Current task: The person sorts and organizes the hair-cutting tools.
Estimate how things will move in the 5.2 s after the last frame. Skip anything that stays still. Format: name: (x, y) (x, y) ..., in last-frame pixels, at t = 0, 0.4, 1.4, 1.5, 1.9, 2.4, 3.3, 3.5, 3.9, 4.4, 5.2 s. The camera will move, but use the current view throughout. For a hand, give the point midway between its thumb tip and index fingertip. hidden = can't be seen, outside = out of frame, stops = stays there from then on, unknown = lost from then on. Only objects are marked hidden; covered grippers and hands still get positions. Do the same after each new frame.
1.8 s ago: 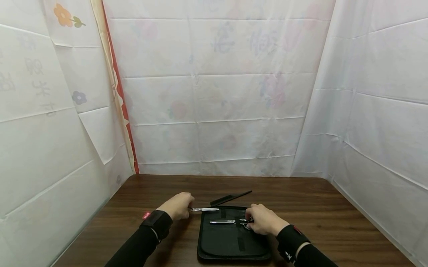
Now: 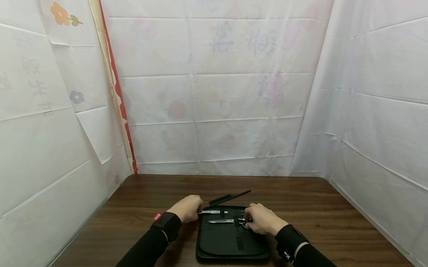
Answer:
silver hair-cutting scissors: (205, 212) (207, 212) (207, 212) (207, 212) (208, 212) (209, 212) (212, 212) stops

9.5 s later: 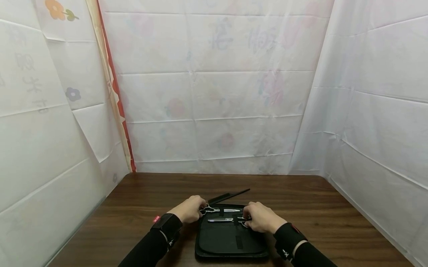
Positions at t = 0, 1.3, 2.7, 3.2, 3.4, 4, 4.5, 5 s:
silver hair-cutting scissors: (218, 210) (222, 210) (225, 210) stops
left hand: (198, 213) (203, 213) (208, 214) stops

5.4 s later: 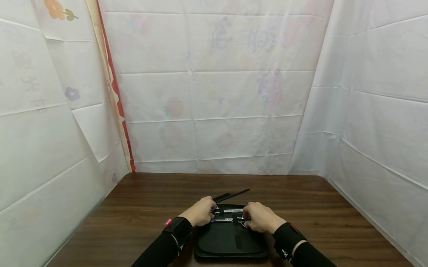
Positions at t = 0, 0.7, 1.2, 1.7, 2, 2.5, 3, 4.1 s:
right hand: (239, 224) (239, 224) (239, 225) (237, 212) (233, 201) (224, 195) (219, 196) (230, 202)

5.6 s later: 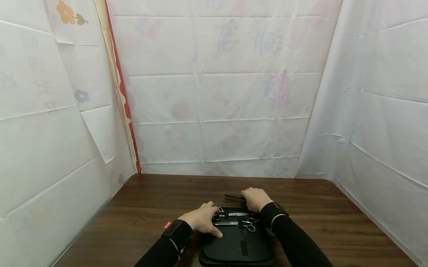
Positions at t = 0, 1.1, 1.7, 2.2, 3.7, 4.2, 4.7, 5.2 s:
black tail comb: (243, 199) (244, 201) (241, 207) (238, 209) (231, 216) (231, 218) (230, 220) (227, 221)
left hand: (216, 224) (216, 225) (215, 224) (218, 212) (223, 223) (222, 223) (215, 221) (210, 222)
right hand: (240, 200) (240, 204) (238, 210) (236, 213) (229, 221) (230, 224) (236, 226) (241, 232)

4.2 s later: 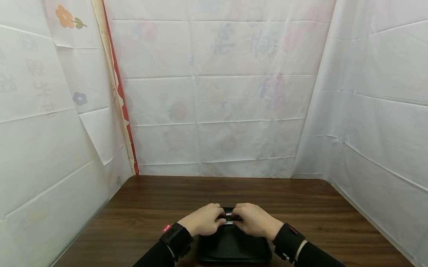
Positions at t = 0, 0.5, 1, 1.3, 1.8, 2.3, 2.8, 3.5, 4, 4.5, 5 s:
black tail comb: (228, 217) (228, 220) (224, 221) (221, 222) (218, 225) (213, 228) (211, 234) (212, 239) (212, 242) (214, 245) (217, 245)
left hand: (220, 223) (213, 220) (208, 222) (205, 224) (201, 227) (194, 229) (192, 233) (192, 238) (192, 242) (194, 244) (196, 245)
right hand: (227, 224) (233, 225) (238, 232) (241, 235) stops

